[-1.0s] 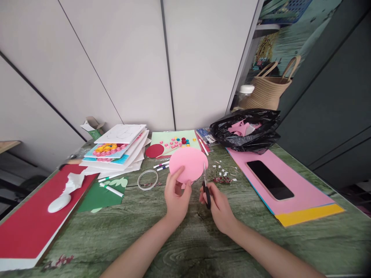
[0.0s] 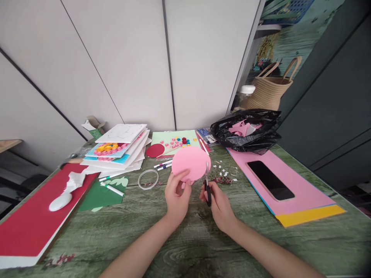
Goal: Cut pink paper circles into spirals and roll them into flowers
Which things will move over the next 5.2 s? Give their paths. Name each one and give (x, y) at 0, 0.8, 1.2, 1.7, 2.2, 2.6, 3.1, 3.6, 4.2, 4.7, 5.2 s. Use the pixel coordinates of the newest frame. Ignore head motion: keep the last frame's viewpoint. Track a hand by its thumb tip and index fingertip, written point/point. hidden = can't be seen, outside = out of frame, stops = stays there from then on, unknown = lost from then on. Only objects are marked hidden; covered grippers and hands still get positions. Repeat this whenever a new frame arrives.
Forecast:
left hand: (189, 180)/(190, 172) (187, 178)/(183, 166) (191, 180)/(187, 168) (190, 180)/(187, 169) (187, 179)/(188, 170) (186, 178)/(184, 166) (188, 179)/(184, 167) (190, 180)/(187, 168) (188, 179)/(190, 174) (186, 178)/(184, 167) (188, 179)/(184, 167)

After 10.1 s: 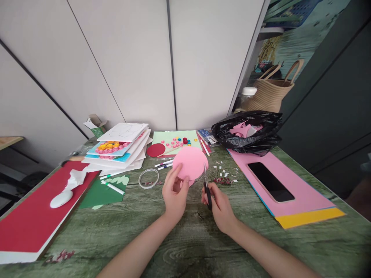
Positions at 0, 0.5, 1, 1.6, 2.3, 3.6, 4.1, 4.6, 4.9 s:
left hand: (188, 178)/(182, 165) (189, 181)/(187, 169) (186, 178)/(185, 167) (188, 178)/(184, 167) (188, 180)/(190, 172) (193, 182)/(190, 169) (192, 181)/(189, 169) (190, 180)/(190, 170) (189, 179)/(187, 168)

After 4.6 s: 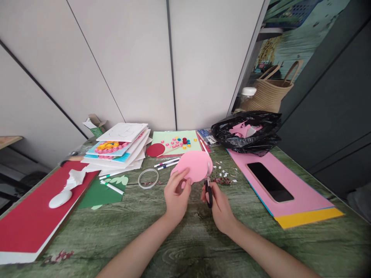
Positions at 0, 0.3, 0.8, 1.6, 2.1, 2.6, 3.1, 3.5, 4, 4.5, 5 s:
pink paper circle: (194, 167) (193, 166) (188, 165) (181, 166) (186, 167) stops
black-handled scissors: (209, 188) (208, 187) (205, 188) (205, 185) (211, 179) stops
left hand: (189, 180)/(190, 170) (188, 179)/(187, 168) (185, 177)/(182, 166) (182, 171)/(179, 161) (185, 175)/(182, 163) (188, 178)/(185, 165) (188, 177)/(184, 165) (185, 175)/(182, 165) (186, 176)/(182, 164) (186, 176)/(184, 166) (183, 174)/(181, 164)
right hand: (206, 192)/(203, 193) (206, 192)/(203, 193) (206, 193)/(202, 196) (208, 188)/(208, 197) (213, 182)/(210, 188) (213, 184)/(211, 189) stops

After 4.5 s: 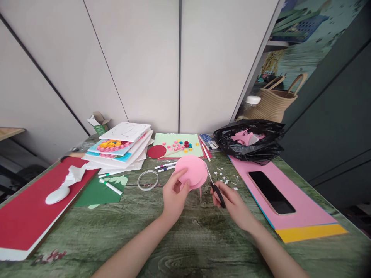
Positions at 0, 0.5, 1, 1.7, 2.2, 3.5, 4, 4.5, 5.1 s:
pink paper circle: (191, 172) (188, 171) (191, 172) (191, 172) (190, 172) (190, 172) (190, 171) (180, 169) (185, 172)
black-handled scissors: (214, 186) (213, 187) (214, 187) (215, 186) (214, 186) (252, 139) (230, 164) (206, 194) (207, 191)
left hand: (188, 181)/(187, 170) (186, 178)/(184, 168) (188, 180)/(188, 170) (187, 180)/(186, 169) (187, 180)/(186, 169) (186, 179)/(186, 168) (186, 178)/(185, 168) (180, 175)/(173, 165) (186, 179)/(180, 168)
right hand: (214, 191)/(213, 197) (213, 192)/(213, 199) (214, 191)/(213, 197) (214, 191)/(215, 198) (215, 190)/(215, 197) (257, 139)/(252, 140) (237, 166)/(222, 174) (207, 200)/(206, 207) (207, 196)/(205, 202)

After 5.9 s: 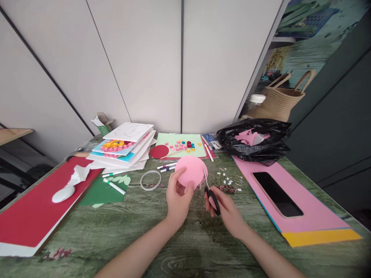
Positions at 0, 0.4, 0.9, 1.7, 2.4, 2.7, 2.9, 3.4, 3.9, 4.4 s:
left hand: (191, 182)/(185, 170) (192, 182)/(193, 176) (188, 180)/(186, 168) (189, 179)/(184, 166) (194, 186)/(190, 171) (194, 186)/(194, 176) (193, 185)/(194, 176) (191, 184)/(191, 173) (192, 183)/(188, 170) (194, 185)/(193, 174)

